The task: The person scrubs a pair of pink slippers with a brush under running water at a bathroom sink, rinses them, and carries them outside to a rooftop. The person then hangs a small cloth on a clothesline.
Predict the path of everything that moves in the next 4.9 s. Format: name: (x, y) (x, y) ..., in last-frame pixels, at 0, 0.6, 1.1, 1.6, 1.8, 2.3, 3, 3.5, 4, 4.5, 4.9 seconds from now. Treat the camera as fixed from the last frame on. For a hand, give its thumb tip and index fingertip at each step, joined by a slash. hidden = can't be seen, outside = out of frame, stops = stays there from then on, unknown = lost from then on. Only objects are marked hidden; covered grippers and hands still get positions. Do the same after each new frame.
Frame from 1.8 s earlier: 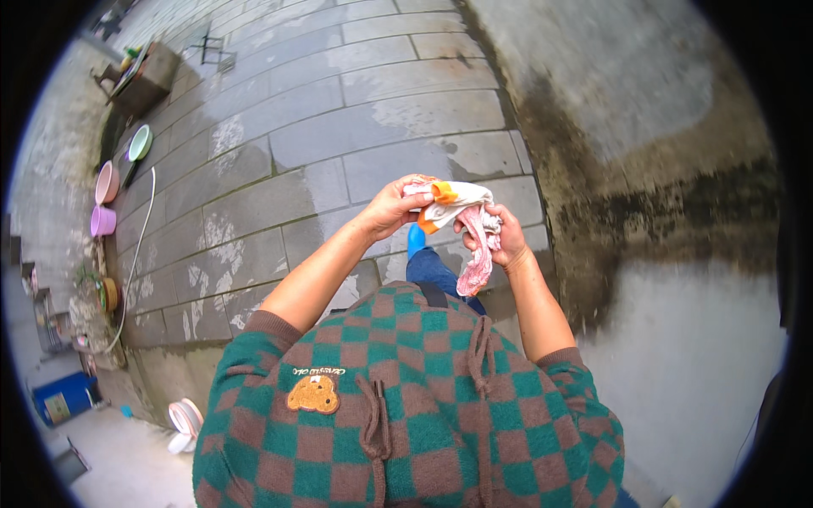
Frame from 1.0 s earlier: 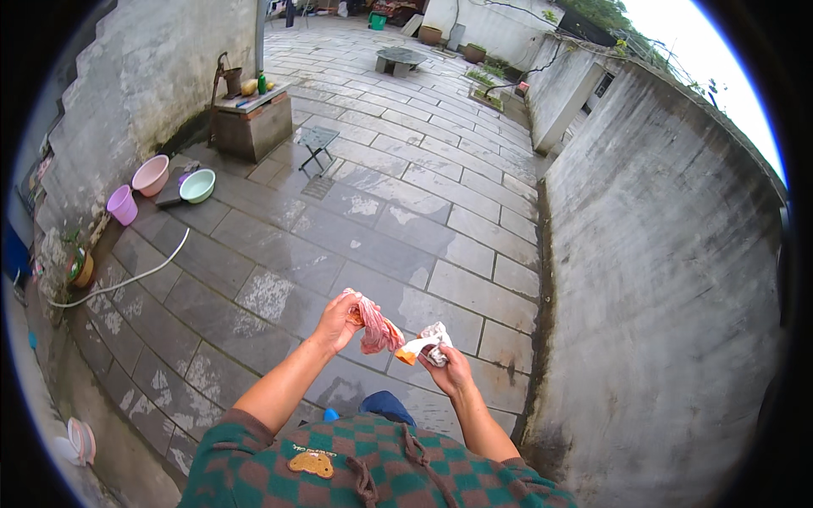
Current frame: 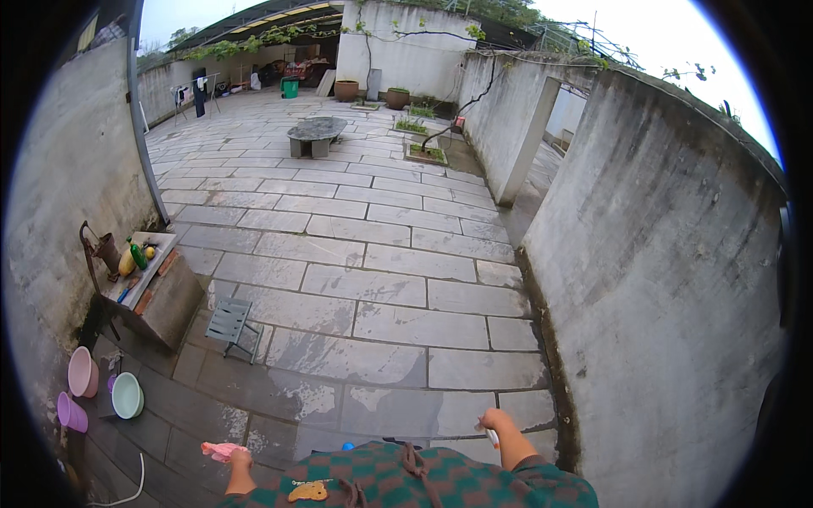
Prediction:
pink and orange underwear: (221, 451) (281, 338) (307, 251) (347, 185) (339, 199) (369, 154) (379, 150) (409, 129) (414, 128) (422, 129) (421, 122)
white socks with orange trim: (490, 434) (467, 322) (442, 233) (454, 227) (450, 187) (451, 176) (461, 139) (462, 104) (470, 99) (475, 104) (475, 104)
left hand: (255, 452)/(249, 450) (278, 326)/(275, 338) (313, 251)/(310, 256) (342, 188)/(339, 191) (338, 197)/(333, 195) (369, 157)/(366, 157) (381, 149)/(378, 150) (409, 129)/(404, 131) (412, 127)/(410, 127) (420, 125)/(418, 126) (420, 120)/(419, 121)
right hand: (478, 420)/(486, 423) (467, 327)/(475, 335) (450, 242)/(453, 244) (456, 228)/(456, 230) (450, 189)/(454, 193) (451, 176)/(454, 180) (463, 142)/(464, 144) (466, 107)/(465, 108) (472, 101)/(472, 102) (474, 109)/(475, 109) (477, 106)/(478, 108)

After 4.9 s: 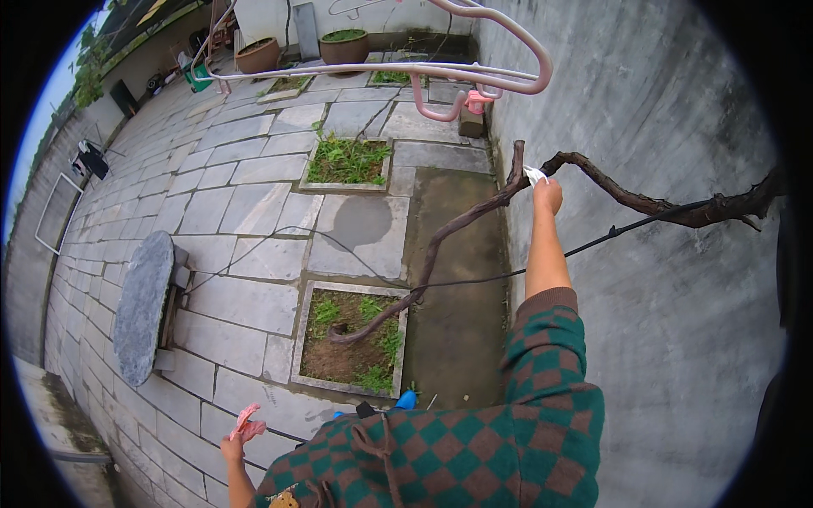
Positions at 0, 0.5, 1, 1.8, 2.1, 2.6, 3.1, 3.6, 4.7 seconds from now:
pink and orange underwear: (246, 425) (277, 441) (273, 430) (279, 445) (279, 437) (279, 438) (269, 405) (282, 337) (270, 321)
left hand: (236, 433)/(236, 438) (252, 444)/(253, 451) (251, 438)/(250, 446) (256, 448)/(256, 456) (258, 444)/(257, 451) (257, 442)/(254, 449) (254, 404)/(256, 404) (253, 321)/(270, 321) (244, 366)/(271, 323)
right hand: (542, 179)/(545, 182) (542, 164)/(542, 168) (538, 180)/(543, 181) (545, 161)/(548, 164) (546, 161)/(546, 167) (551, 151)/(558, 156) (545, 196)/(547, 206) (298, 347)/(288, 321) (292, 260)/(277, 267)

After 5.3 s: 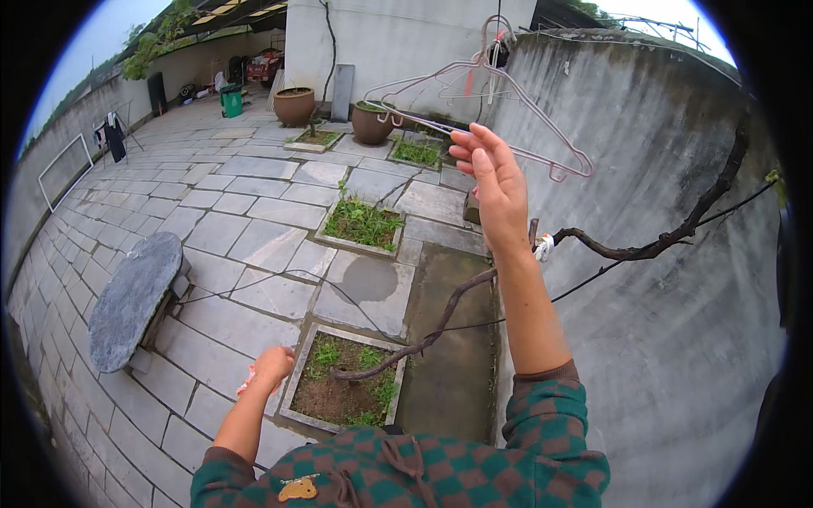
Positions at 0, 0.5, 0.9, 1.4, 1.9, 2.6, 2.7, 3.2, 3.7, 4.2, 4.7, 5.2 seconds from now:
pink and orange underwear: (248, 378) (301, 370) (263, 390) (261, 366) (263, 336) (266, 318) (267, 319) (271, 310) (317, 314) (338, 306) (364, 302) (332, 295)
pale pink wire hanger: (480, 112) (478, 101) (444, 76) (346, 301) (307, 293) (297, 268) (302, 264) (278, 274) (301, 276) (327, 271) (348, 272) (323, 234)
left hand: (289, 361)/(289, 356) (267, 371)/(263, 373) (262, 368)/(260, 366) (248, 334)/(241, 342) (260, 292)/(251, 301) (264, 272)/(263, 282) (261, 273)/(258, 283) (266, 259)/(265, 271) (233, 310)/(241, 307) (242, 286)/(255, 288) (291, 289)/(280, 239) (254, 241)/(246, 247)
right hand: (480, 154)/(473, 129) (482, 53)/(475, 53) (408, 30)/(400, 32) (361, 290)/(357, 297) (376, 310)/(342, 306) (346, 301)/(326, 297) (351, 296)/(330, 291) (325, 302)/(310, 298) (323, 268)/(320, 269) (352, 264)/(355, 267) (343, 251)/(355, 255) (431, 280)/(419, 274)

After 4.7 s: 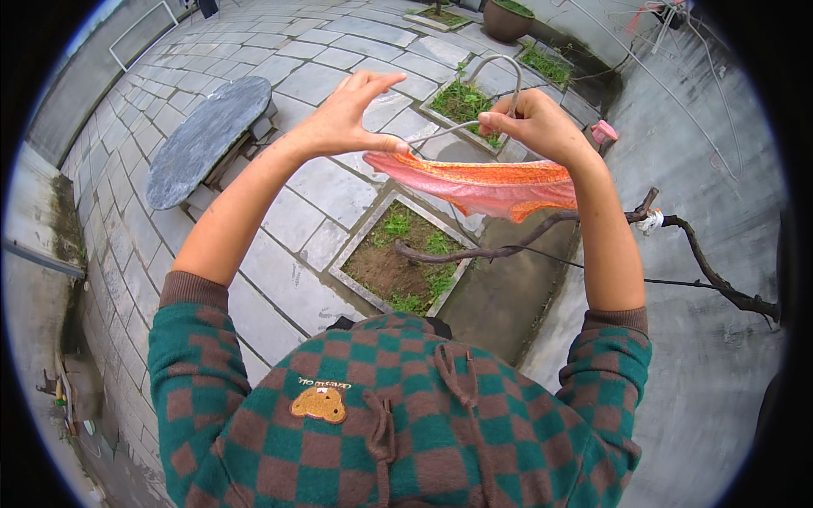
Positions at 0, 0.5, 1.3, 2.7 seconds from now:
pink and orange underwear: (485, 187) (452, 165) (501, 166) (440, 39)
pale pink wire hanger: (483, 146) (466, 95) (506, 56) outside
left hand: (404, 143)/(405, 85) (370, 80)/(358, 86) (356, 93)/(379, 83) (307, 368)/(309, 356)
right hand: (483, 120)/(492, 131) (574, 197)/(556, 183) (643, 281)/(620, 260) (390, 142)/(489, 44)

